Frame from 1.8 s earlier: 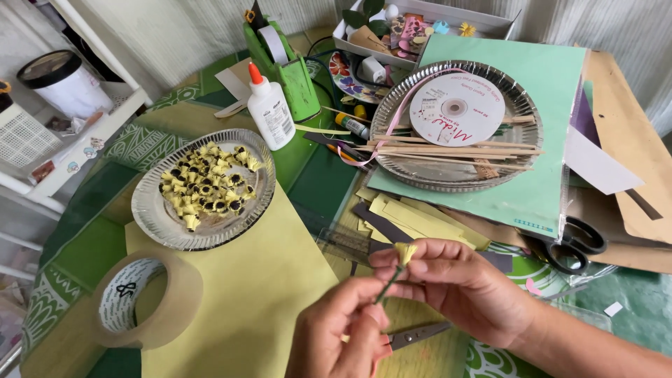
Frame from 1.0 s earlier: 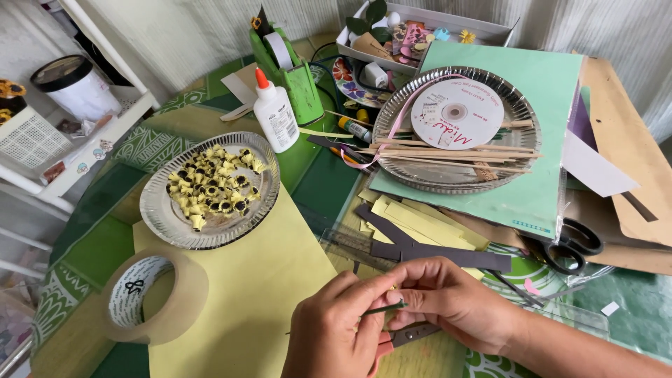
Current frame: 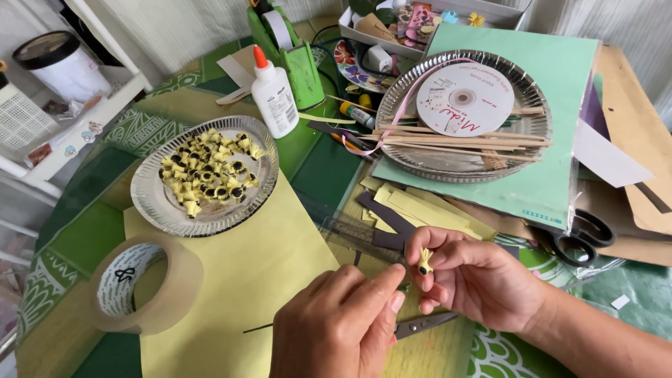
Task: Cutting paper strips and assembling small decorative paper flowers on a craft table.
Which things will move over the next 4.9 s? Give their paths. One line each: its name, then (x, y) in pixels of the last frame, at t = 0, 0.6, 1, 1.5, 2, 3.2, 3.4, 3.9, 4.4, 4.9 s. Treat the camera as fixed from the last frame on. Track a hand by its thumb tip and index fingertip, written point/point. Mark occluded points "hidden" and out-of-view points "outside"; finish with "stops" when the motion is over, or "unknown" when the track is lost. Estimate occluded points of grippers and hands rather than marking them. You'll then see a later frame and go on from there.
small yellow paper flower: (424, 262) (420, 271) (417, 271) (415, 271) (419, 260) (433, 218) (431, 218) (430, 222) (430, 221) (436, 209)
thin green flower stem: (262, 328) (278, 334) (278, 335) (272, 344) (265, 349) (331, 234) (330, 232) (331, 231) (332, 231) (341, 229)
left hand: (394, 291)/(400, 270) (390, 289)/(405, 277) (390, 291)/(406, 277) (380, 293)/(405, 277) (376, 282)/(382, 273) (263, 234)/(263, 229) (261, 236)/(259, 232) (268, 236)/(265, 233) (269, 236)/(266, 233) (290, 243)/(279, 241)
right hand: (434, 266)/(414, 261) (429, 279)/(413, 271) (426, 280)/(411, 269) (424, 278)/(410, 269) (428, 267)/(411, 259) (438, 232)/(423, 211) (436, 232)/(421, 212) (435, 235)/(420, 215) (436, 235)/(420, 216) (440, 222)/(427, 201)

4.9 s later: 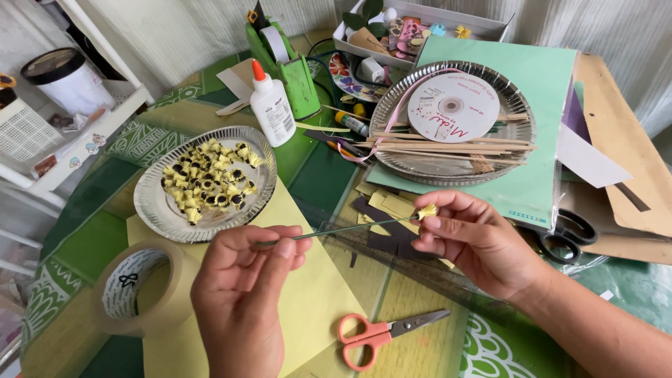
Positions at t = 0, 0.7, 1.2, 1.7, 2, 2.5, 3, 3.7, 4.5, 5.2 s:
small yellow paper flower: (426, 212) (448, 185) (440, 188) (269, 197) (240, 205) stops
thin green flower stem: (336, 231) (400, 243) (311, 246) (352, 255) (321, 247) hidden hidden hidden hidden hidden
orange-handled scissors: (390, 330) (390, 330) (390, 330) (390, 330) (390, 330) (390, 330) (390, 330) (386, 332) (378, 335) (328, 247)
dark gray paper strip: hidden hidden hidden hidden hidden hidden (441, 225) (441, 225) (445, 219) (398, 228)
left hand: (287, 244)/(277, 243) (369, 291)/(369, 275) (306, 262)/(307, 259) (349, 269)/(341, 276) (318, 254)/(315, 260) (319, 250)/(313, 222) (332, 259)/(334, 241) (377, 334)/(351, 330) (375, 343)/(342, 338) (354, 286)/(341, 235)
right hand: (429, 224)/(418, 204) (451, 199)/(447, 165) (447, 201)/(440, 174) (263, 207)/(257, 198) (269, 223)/(264, 221) (426, 189)/(401, 183) (446, 139)/(432, 144) (449, 207)/(435, 215) (438, 228)/(442, 226) (415, 234)/(402, 232)

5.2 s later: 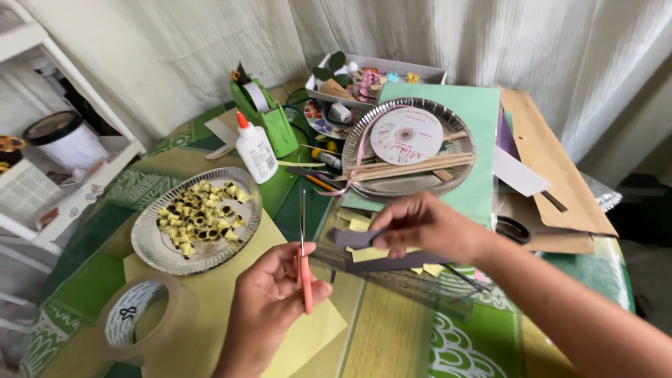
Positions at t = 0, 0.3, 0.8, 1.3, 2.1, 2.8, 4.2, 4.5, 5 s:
orange-handled scissors: (303, 257) (305, 255) (288, 257) (326, 269) (365, 282) (364, 286) stops
dark gray paper strip: (362, 238) (348, 269) (368, 260) (399, 246) (406, 235) (405, 237) stops
left hand: (329, 290)/(317, 250) (332, 282)/(319, 254) (320, 277)/(305, 256) (353, 285)/(335, 263) (376, 308)/(373, 285) (377, 310)/(371, 295) (382, 318)/(369, 303) stops
right hand: (380, 244)/(369, 243) (363, 276)/(354, 274) (364, 300)/(342, 268) (372, 263)/(358, 255) (377, 249)/(361, 247) (375, 250)/(359, 252) (376, 251)/(357, 248) stops

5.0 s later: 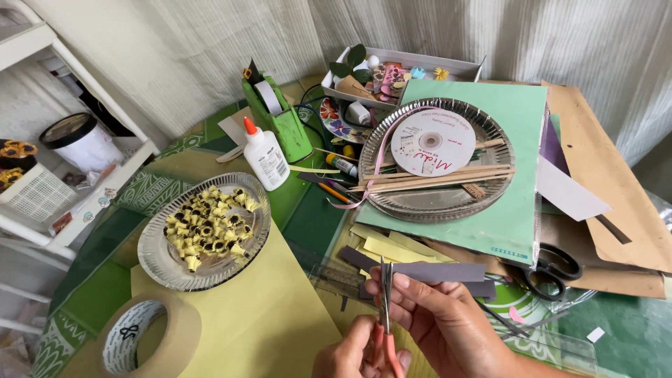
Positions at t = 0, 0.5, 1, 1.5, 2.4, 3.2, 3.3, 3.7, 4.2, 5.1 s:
dark gray paper strip: (433, 273) (430, 272) (429, 272) (426, 268) stops
right hand: (398, 279)/(376, 273) (397, 279)/(375, 274) (396, 278)/(376, 275) (397, 277)/(380, 271) (395, 278)/(379, 272) (397, 276)/(386, 274) (396, 277)/(384, 276) (396, 277)/(385, 276) (397, 273)/(387, 280) (401, 275)/(387, 286)

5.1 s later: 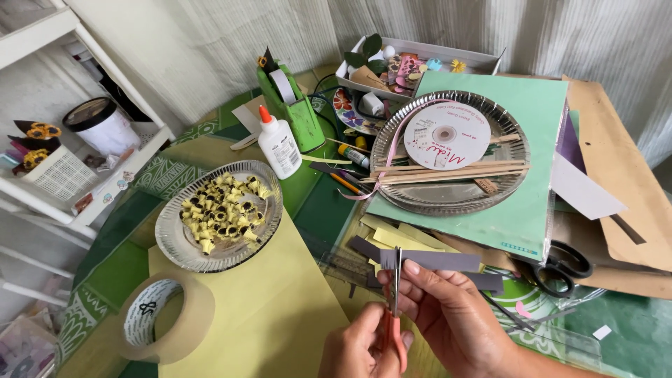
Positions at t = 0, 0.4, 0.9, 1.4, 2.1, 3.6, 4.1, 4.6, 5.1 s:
orange-handled scissors: (395, 307) (397, 307) (395, 305) (351, 286) (345, 287) (326, 272) (326, 273) (340, 277) (356, 285)
dark gray paper strip: (430, 260) (431, 262) (434, 261) (450, 234) (422, 243) (377, 272) (376, 271) (386, 276) (416, 285)
small fringed dark paper scrap: hidden hidden hidden (408, 308) (408, 308) (410, 303) (410, 303) (420, 98) hidden
left hand: (406, 336)/(405, 325) (408, 336)/(406, 323) (409, 336)/(400, 334) (380, 308)/(368, 296) (368, 301)/(352, 278) (356, 291)/(341, 274) (353, 290)/(339, 274) (352, 287)/(350, 277) (360, 296)/(367, 290)
right hand: (409, 266)/(394, 275) (409, 268)/(397, 281) (408, 265)/(390, 267) (423, 242)/(413, 247) (407, 256)/(388, 259) (427, 307)/(399, 302) (416, 307)/(413, 309) (428, 105)/(425, 102) (418, 79)/(404, 68)

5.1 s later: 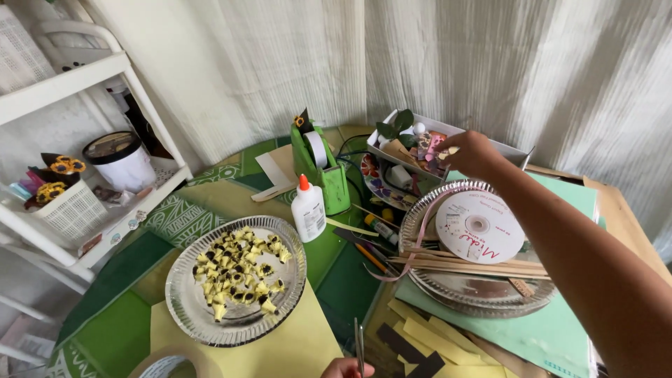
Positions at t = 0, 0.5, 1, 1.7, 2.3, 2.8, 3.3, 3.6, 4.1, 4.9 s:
orange-handled scissors: (360, 359) (344, 358) (413, 359) outside outside outside stops
dark gray paper strip: (425, 367) (403, 354) (467, 374) (509, 338) (509, 347) (512, 350) (510, 347) stops
left hand: (365, 373)/(371, 365) outside/(363, 358) outside/(425, 362) outside outside outside outside outside outside outside
right hand: (449, 161)/(436, 148) (479, 334)/(466, 309) outside (488, 344)/(479, 340) (487, 352)/(473, 353) (488, 354)/(473, 349) (486, 351)/(471, 349) stops

